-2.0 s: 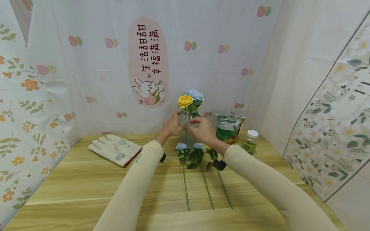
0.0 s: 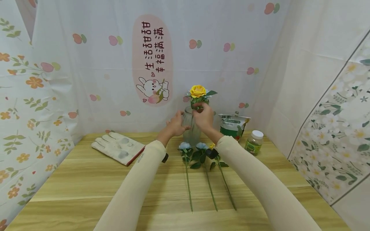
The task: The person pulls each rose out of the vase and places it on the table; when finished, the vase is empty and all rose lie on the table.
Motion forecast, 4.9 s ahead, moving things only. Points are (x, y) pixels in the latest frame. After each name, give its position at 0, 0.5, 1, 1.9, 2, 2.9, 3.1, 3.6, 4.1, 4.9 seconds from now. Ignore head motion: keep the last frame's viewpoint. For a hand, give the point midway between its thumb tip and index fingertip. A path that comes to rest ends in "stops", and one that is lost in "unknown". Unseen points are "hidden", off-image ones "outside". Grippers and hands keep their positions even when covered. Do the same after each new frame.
yellow rose: (198, 92) (211, 77) (225, 68) (242, 78) (241, 84) (233, 124) (233, 128) (232, 137) (231, 142) (229, 146)
right hand: (195, 108) (204, 93) (214, 85) (233, 99) (233, 105) (234, 143) (235, 145) (237, 152) (238, 156) (236, 159)

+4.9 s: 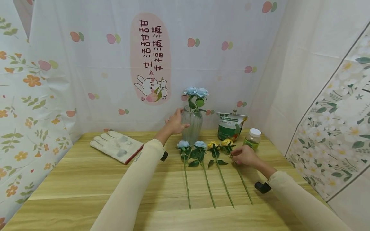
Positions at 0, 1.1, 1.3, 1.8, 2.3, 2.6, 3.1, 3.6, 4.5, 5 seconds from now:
light blue rose: (202, 93) (202, 93) (202, 93) (202, 93) (202, 93) (201, 94) (199, 94) (198, 95) (208, 83) (197, 79)
right hand: (234, 157) (219, 135) (213, 129) (208, 113) (206, 105) (201, 108) (198, 108) (193, 109) (202, 101) (194, 96)

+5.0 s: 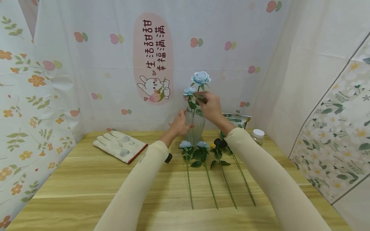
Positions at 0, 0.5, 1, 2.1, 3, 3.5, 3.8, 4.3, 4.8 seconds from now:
light blue rose: (201, 79) (178, 100) (165, 100) (178, 65) (202, 101) (190, 138) (181, 143) (172, 143) (173, 147)
right hand: (197, 96) (193, 105) (188, 109) (189, 99) (205, 146) (197, 176) (186, 179) (174, 173) (176, 176)

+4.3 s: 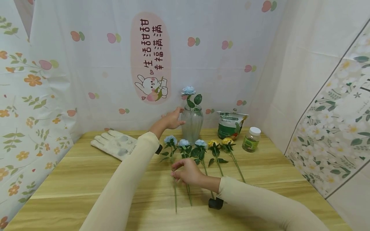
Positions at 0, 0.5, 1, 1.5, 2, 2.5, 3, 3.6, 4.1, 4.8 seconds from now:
light blue rose: (188, 91) (188, 91) (188, 91) (188, 91) (187, 91) (187, 87) (193, 72) (184, 62) (164, 63) (153, 117)
left hand: (187, 115) (188, 115) (188, 115) (188, 115) (187, 115) (187, 115) (187, 117) (186, 122) (169, 140) (150, 152)
right hand: (173, 172) (175, 174) (191, 134) (194, 108) (187, 109) (188, 106) (194, 92) (190, 84) (176, 95) (159, 142)

